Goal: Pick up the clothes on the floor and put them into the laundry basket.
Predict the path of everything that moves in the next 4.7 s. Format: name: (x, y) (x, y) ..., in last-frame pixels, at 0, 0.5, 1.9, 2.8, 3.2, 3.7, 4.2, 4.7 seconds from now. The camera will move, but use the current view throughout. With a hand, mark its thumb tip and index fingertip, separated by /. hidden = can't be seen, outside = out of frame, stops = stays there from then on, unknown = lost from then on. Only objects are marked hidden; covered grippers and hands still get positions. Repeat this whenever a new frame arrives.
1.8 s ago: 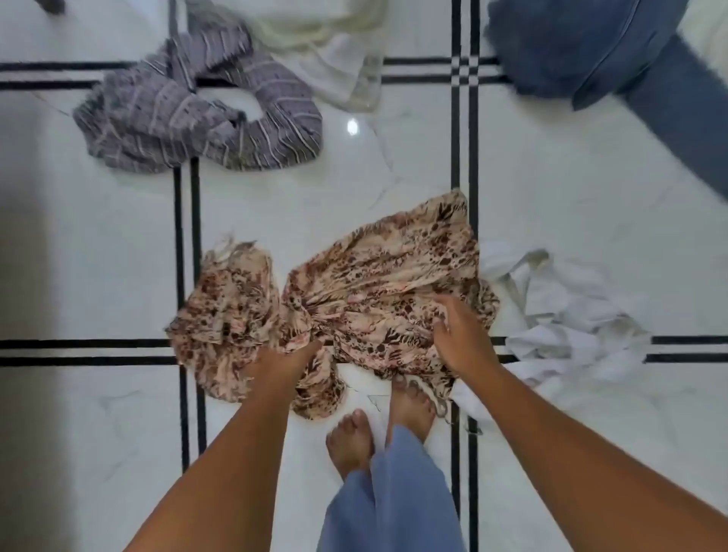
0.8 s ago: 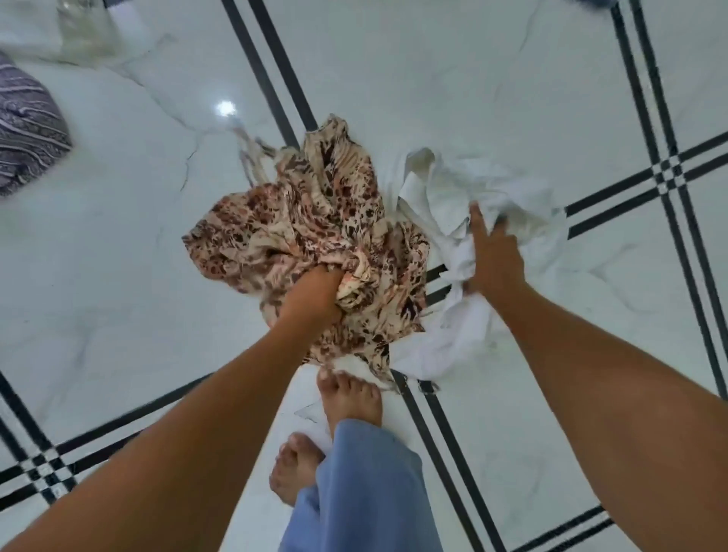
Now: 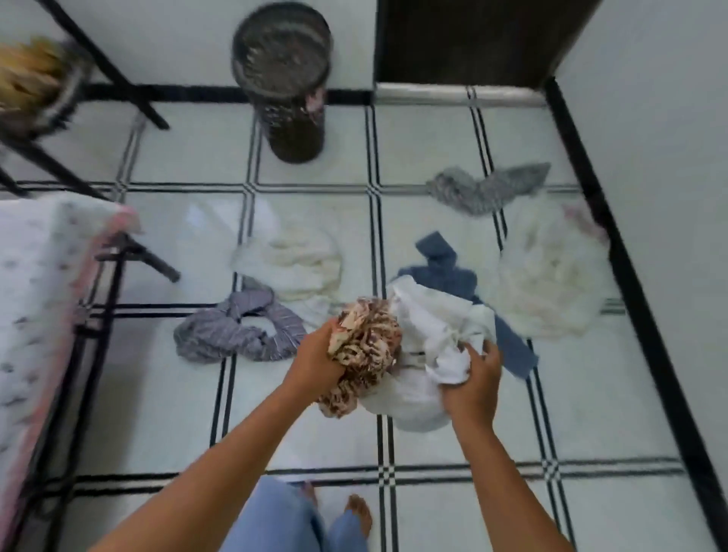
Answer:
brown and peach patterned cloth: (362, 351) (230, 131) (335, 33) (288, 25) outside (259, 56) (286, 100) (284, 118)
plain white garment: (432, 347) (322, 81) outside outside outside outside (273, 48) (261, 49)
brown perforated basket lid: (282, 48) (282, 48) (283, 43) (270, 46) (203, 44) (198, 73) (220, 103) (224, 74)
brown perforated laundry basket: (290, 108) (290, 108) (290, 108) (290, 108) (290, 108) (290, 108) (290, 108) (297, 87)
left hand: (352, 352)/(356, 324) (196, 77)/(202, 75) (264, 60)/(261, 68) (218, 41)/(217, 40) (165, 51)/(161, 54) (212, 93)/(208, 104) (232, 107)/(233, 114) (236, 68)/(245, 82)
right hand: (448, 349)/(465, 333) (350, 87)/(370, 69) (342, 4)/(341, 16) outside/(288, 7) outside (262, 25)/(281, 27) (282, 81)/(295, 73) (274, 70)/(278, 68)

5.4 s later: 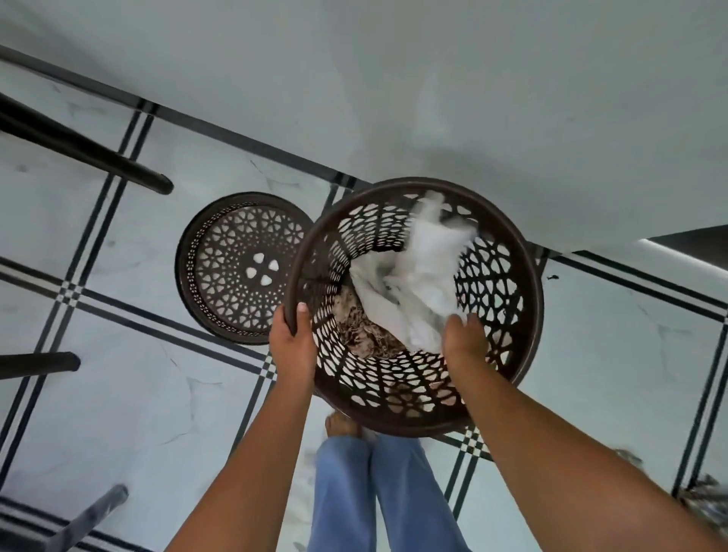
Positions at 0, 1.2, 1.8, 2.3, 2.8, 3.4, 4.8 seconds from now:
plain white garment: (419, 279) (433, 305) (433, 305) (433, 305) (433, 305) (433, 305) hidden
purple-grey striped garment: hidden hidden outside outside outside outside (719, 506)
cream cloth: (290, 502) (290, 502) (290, 502) outside outside outside outside
brown perforated laundry basket: (414, 307) (385, 265) stops
left hand: (301, 303)/(304, 310) outside outside outside outside outside outside
right hand: (456, 317)/(461, 314) outside outside outside outside outside outside

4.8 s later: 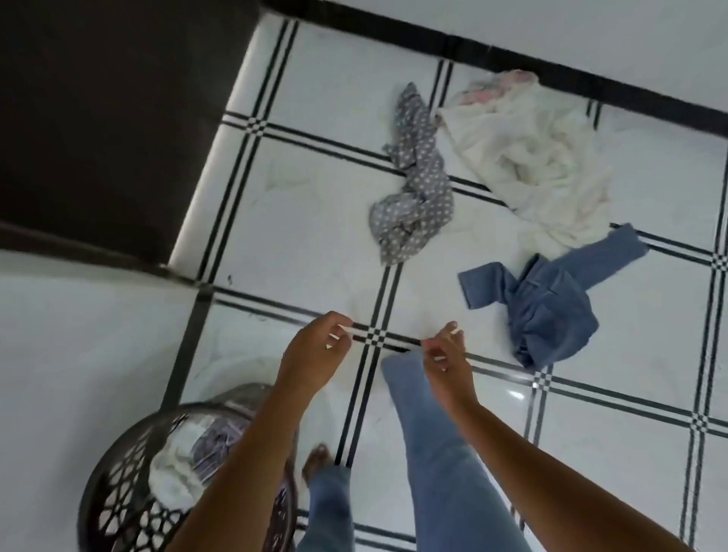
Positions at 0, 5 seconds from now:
blue jeans: (552, 302) outside
grey star-print cloth: (414, 182) outside
off-white cloth with pink print: (529, 159) outside
left hand: (347, 336)/(353, 326) outside
right hand: (425, 358)/(416, 348) outside

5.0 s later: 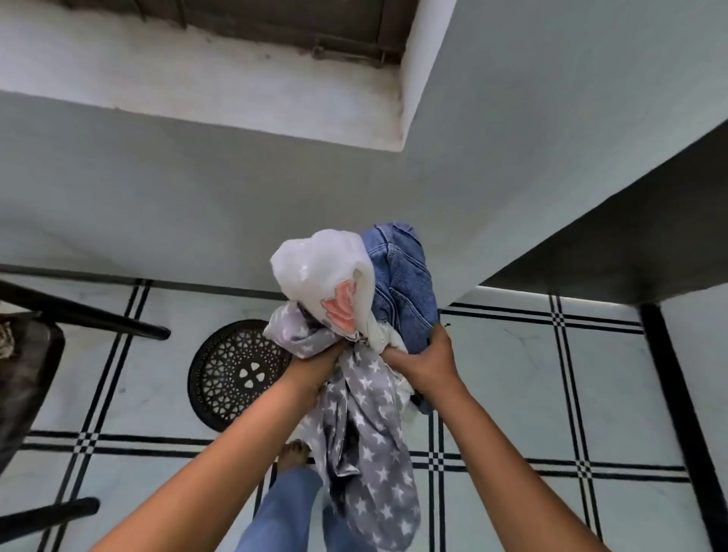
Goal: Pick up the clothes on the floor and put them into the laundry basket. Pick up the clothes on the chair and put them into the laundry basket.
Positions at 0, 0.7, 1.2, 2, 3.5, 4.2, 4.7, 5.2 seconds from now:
blue jeans: (400, 285) (356, 388) (356, 388) (356, 388) hidden hidden hidden hidden
grey star-print cloth: (362, 427) (313, 413) (313, 413) (313, 413) hidden hidden hidden hidden
off-white cloth with pink print: (330, 282) (363, 371) (363, 371) (363, 371) hidden hidden hidden hidden
brown perforated laundry basket: hidden (349, 353) (343, 380) (353, 379) hidden hidden hidden hidden
left hand: (354, 336)/(343, 334) (332, 428)/(324, 423) (336, 463)/(333, 458) (323, 475)/(327, 475) outside outside outside unknown
right hand: (376, 353)/(395, 322) (422, 382)/(441, 359) (431, 399)/(426, 399) (369, 459)/(362, 456) outside outside outside outside

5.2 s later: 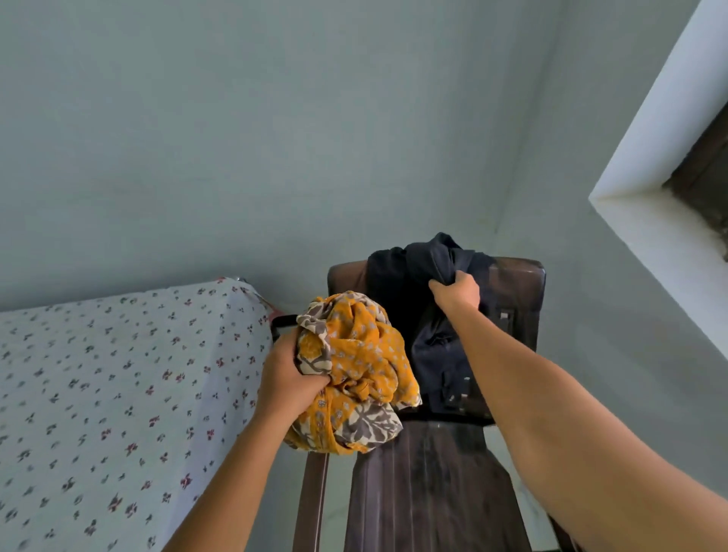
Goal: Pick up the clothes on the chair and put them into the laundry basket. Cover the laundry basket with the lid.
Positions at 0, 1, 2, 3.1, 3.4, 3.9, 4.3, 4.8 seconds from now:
yellow patterned cloth: (350, 373) hidden outside outside outside outside hidden hidden
dark navy trousers: (432, 313) hidden outside outside outside outside hidden hidden

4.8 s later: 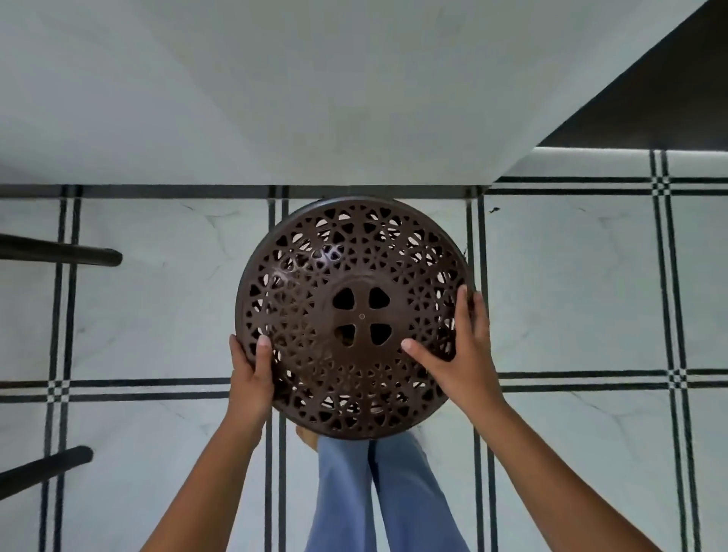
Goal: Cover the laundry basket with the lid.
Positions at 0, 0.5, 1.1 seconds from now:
brown perforated basket lid: (358, 316) (392, 288) (415, 233)
brown perforated laundry basket: (358, 336) (390, 304) (413, 250)
left hand: (264, 332)/(240, 326) (316, 321)/(298, 326) (347, 269)/(325, 285)
right hand: (403, 342)/(464, 281) (388, 364)/(437, 280) (424, 307)/(453, 208)

